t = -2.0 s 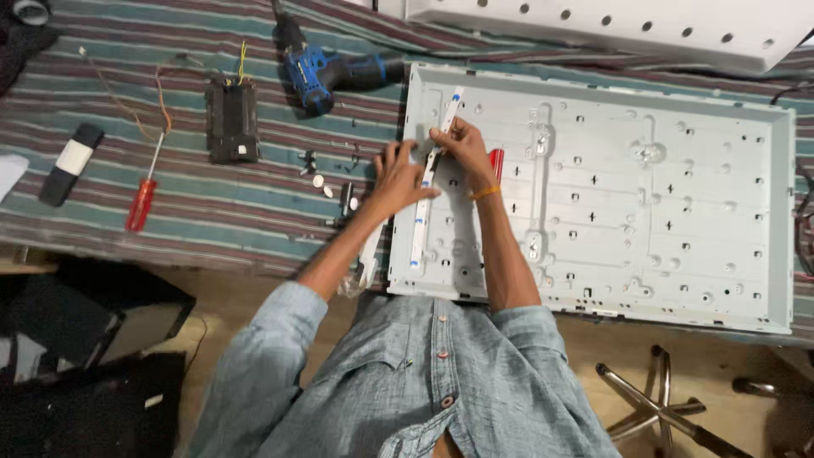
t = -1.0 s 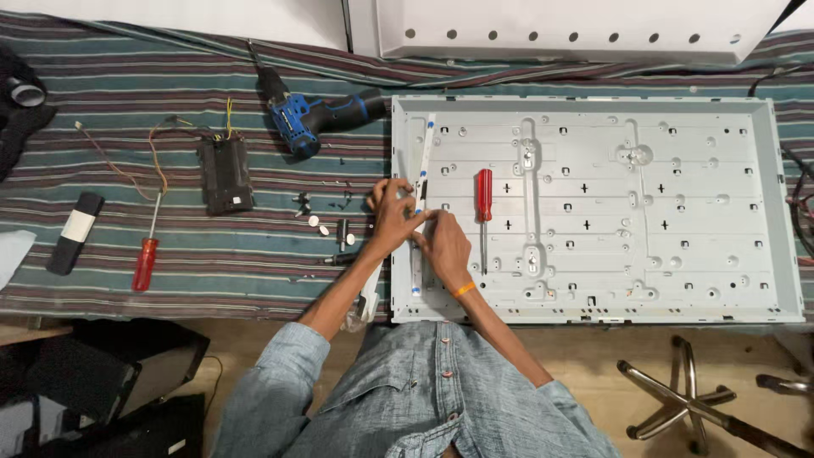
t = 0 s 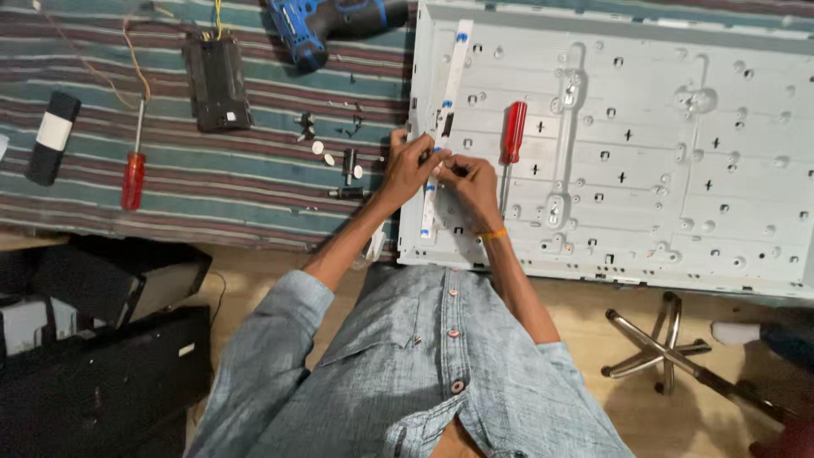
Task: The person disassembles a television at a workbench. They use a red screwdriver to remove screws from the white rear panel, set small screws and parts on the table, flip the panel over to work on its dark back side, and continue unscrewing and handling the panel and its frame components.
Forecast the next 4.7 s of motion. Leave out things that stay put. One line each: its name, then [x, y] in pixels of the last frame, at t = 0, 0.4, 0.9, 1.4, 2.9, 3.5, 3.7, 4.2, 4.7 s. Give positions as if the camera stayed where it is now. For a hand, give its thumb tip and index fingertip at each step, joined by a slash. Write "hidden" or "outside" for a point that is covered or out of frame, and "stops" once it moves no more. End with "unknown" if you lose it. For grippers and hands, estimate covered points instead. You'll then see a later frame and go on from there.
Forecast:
white LED strip with blue tabs: [444, 130] [444, 130] [441, 130] [437, 131] [440, 141] [440, 139] [438, 138] [435, 141] [429, 166]
left hand: [449, 153]/[429, 159] [451, 152]/[429, 157] [446, 147]/[426, 153] [445, 145]/[424, 152] [450, 155]/[430, 162] [452, 151]/[434, 157] [447, 146]/[439, 136] [439, 144]/[434, 114] [428, 170]/[431, 157]
right hand: [435, 169]/[444, 178] [437, 168]/[447, 176] [431, 175]/[440, 166] [432, 173]/[442, 171] [432, 176]/[451, 185] [436, 172]/[449, 173] [446, 172]/[453, 152] [448, 159]/[455, 138] [513, 140]/[515, 129]

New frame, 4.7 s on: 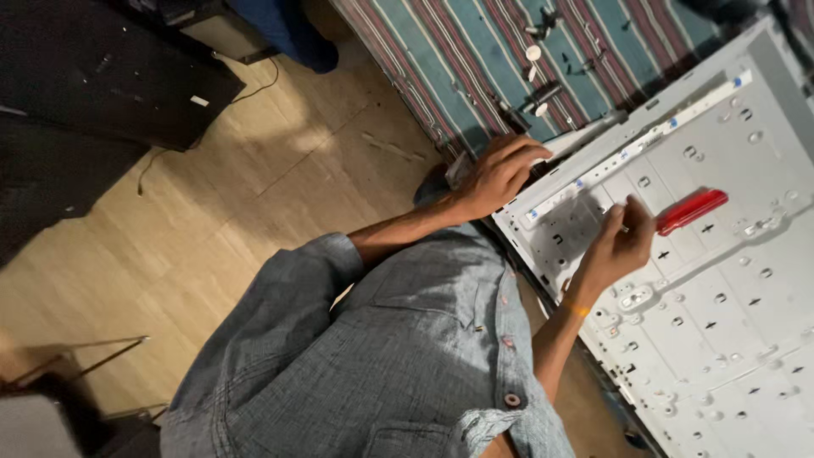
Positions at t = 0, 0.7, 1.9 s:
TV metal rear panel, white inside and dark outside: [706, 267] [706, 267] [713, 316]
left hand: [533, 163]/[548, 156] [499, 228]/[511, 212] [484, 176]/[497, 134]
right hand: [617, 208]/[627, 202] [560, 277]/[567, 269] [544, 301]/[572, 294]

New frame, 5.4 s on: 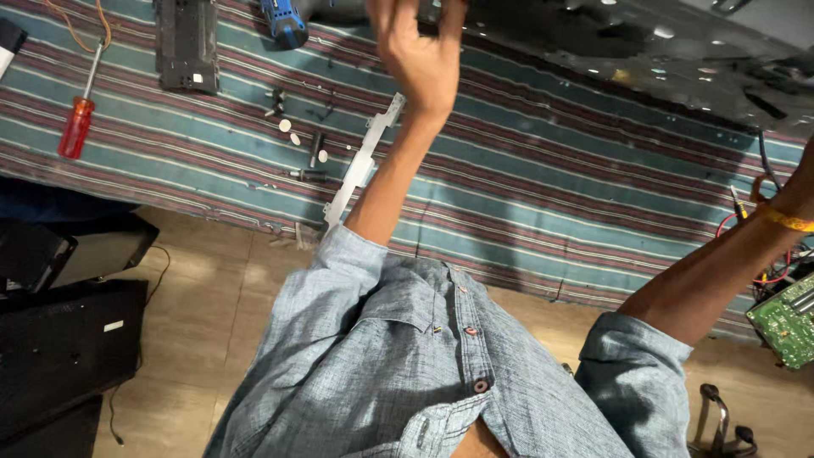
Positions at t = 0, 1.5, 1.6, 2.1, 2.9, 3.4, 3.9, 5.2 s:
TV metal rear panel, white inside and dark outside: [636, 53] [641, 15] [637, 8] [679, 6] outside outside outside outside

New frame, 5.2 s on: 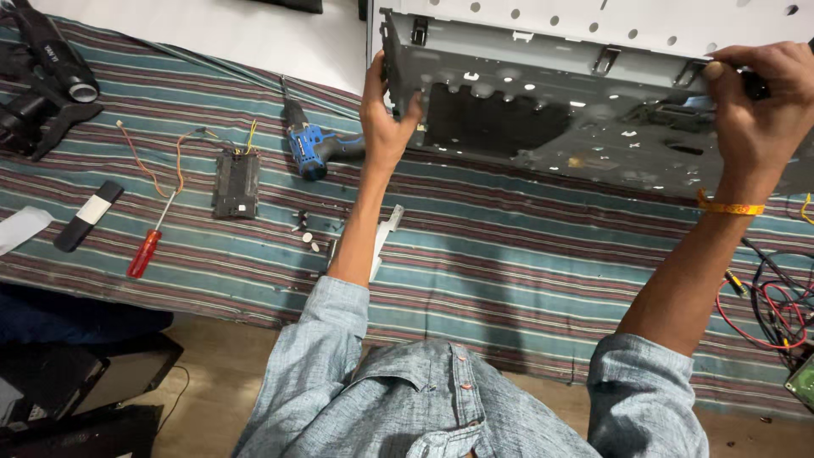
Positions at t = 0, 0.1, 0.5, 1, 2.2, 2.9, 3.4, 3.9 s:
left hand: [419, 93]/[381, 51] [420, 95]/[382, 51] [422, 100]/[380, 53] [421, 97]/[374, 54] [413, 96]/[389, 58] [412, 97]/[377, 54] [423, 95]/[385, 52] [424, 75]/[397, 35]
right hand: [721, 93]/[720, 77] [721, 92]/[722, 76] [723, 98]/[722, 82] [722, 101]/[722, 84] [721, 97]/[720, 88] [721, 94]/[718, 85] [723, 92]/[721, 84] [731, 61]/[732, 48]

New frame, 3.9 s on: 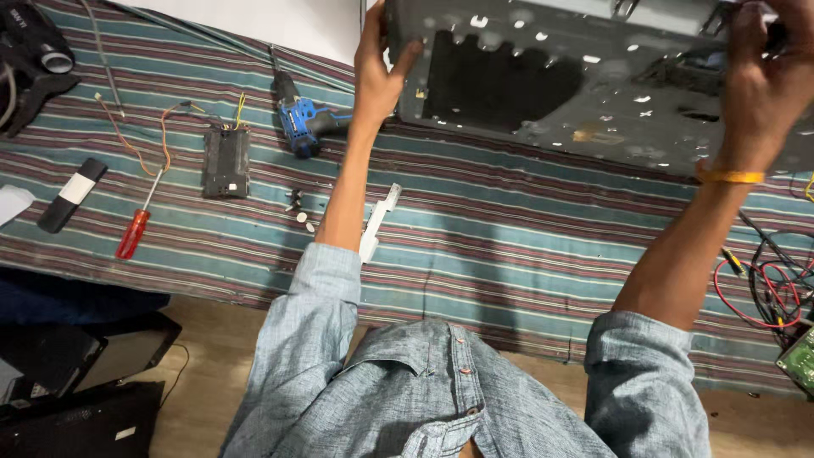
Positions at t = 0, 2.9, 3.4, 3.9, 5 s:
TV metal rear panel, white inside and dark outside: [595, 74] [593, 81] [526, 103] [469, 92] [592, 92]
right hand: [746, 30]/[748, 15] [452, 39]/[458, 10] unknown

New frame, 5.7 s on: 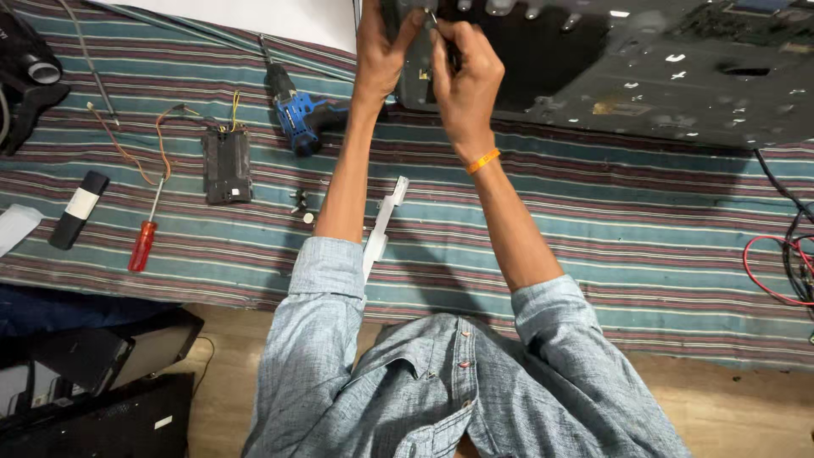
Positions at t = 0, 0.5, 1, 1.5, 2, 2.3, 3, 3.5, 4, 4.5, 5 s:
left hand: [420, 16]/outside [416, 20]/outside [415, 13]/outside [417, 4]/outside [417, 11]/outside [422, 11]/outside [433, 12]/outside [422, 12]/outside [419, 19]/outside [420, 20]/outside [415, 23]/[410, 11]
right hand: [435, 36]/[441, 29] [414, 39]/[419, 35] [426, 30]/[428, 26] [430, 30]/[432, 25] [421, 26]/[424, 29] [435, 24]/[439, 26] [432, 22]/[438, 32] [427, 20]/[438, 33] [420, 33]/[429, 30] [418, 34]/[425, 36] [416, 36]/[421, 38]

